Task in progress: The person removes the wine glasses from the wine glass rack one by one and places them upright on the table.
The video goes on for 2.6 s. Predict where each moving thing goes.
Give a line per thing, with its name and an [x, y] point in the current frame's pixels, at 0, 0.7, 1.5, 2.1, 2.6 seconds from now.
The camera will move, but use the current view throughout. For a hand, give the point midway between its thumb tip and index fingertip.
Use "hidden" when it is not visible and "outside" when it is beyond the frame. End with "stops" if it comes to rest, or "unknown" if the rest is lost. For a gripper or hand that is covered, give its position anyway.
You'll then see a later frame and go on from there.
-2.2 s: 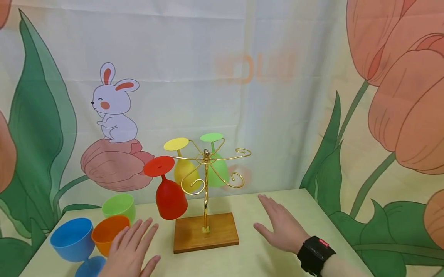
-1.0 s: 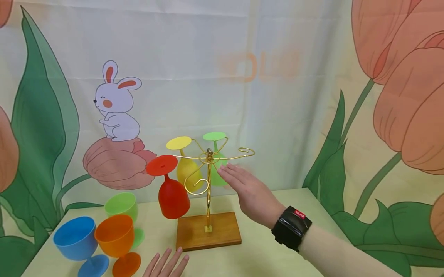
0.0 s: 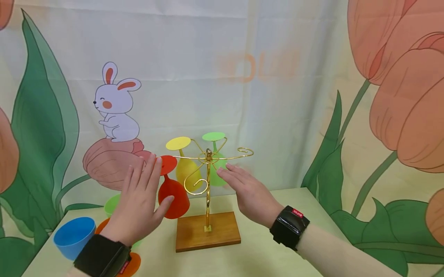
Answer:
red plastic wine glass: [172, 191] [173, 191] [174, 184] [188, 191] [179, 205]
left hand: [169, 177] [169, 167] [172, 155] [183, 163] [176, 180]

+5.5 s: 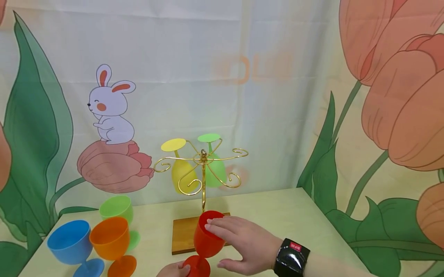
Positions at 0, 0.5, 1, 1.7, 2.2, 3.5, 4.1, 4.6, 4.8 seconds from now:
red plastic wine glass: hidden [205, 246] [209, 231] [278, 194] [300, 198] [300, 202] stops
right hand: [209, 232] [209, 239] [215, 227] [269, 189] [286, 190] [286, 195] [263, 185] [246, 182] unknown

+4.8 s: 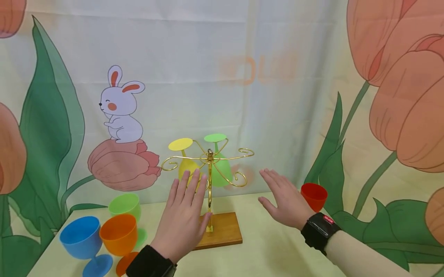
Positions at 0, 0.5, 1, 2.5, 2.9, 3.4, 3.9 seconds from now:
left hand: [205, 189] [201, 180] stops

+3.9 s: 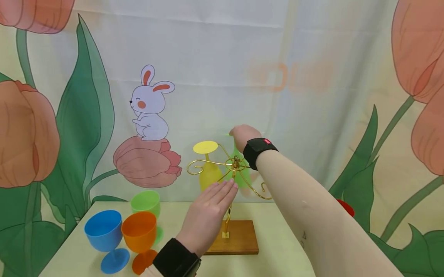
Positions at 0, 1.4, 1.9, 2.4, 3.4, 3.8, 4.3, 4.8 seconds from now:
green plastic wine glass: [240, 162] [275, 162] [299, 199] [283, 241] [257, 253] [253, 250] [252, 253] [247, 253]
left hand: [226, 188] [226, 187] [227, 187] [234, 194] [249, 254] [249, 255] [247, 257] [241, 255]
right hand: [230, 137] [268, 135] [290, 166] [282, 203] [260, 235] [255, 241] [252, 247] [254, 231]

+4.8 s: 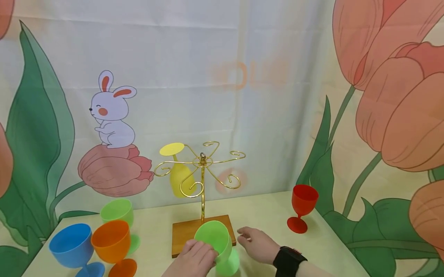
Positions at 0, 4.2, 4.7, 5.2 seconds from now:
green plastic wine glass: [217, 246] [70, 262] stops
right hand: [230, 225] [215, 179] [218, 176] [219, 177]

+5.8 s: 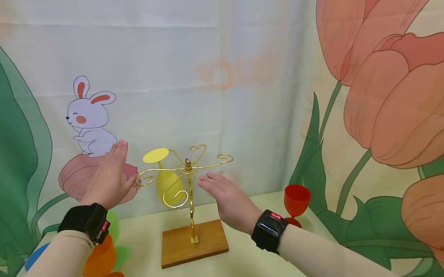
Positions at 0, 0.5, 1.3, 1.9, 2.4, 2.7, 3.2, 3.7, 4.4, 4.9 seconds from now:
yellow plastic wine glass: [167, 182] [167, 182] [167, 181] [169, 182] [174, 181] [171, 184] [151, 194] [134, 213] [159, 252] [189, 273]
left hand: [139, 158] [157, 157] [162, 151] [164, 151] [168, 152] [168, 154] [145, 167] [133, 178] [155, 208] [173, 235]
right hand: [206, 182] [207, 181] [207, 182] [206, 182] [206, 182] [206, 182] [206, 182] [205, 182] [201, 183] [218, 188]

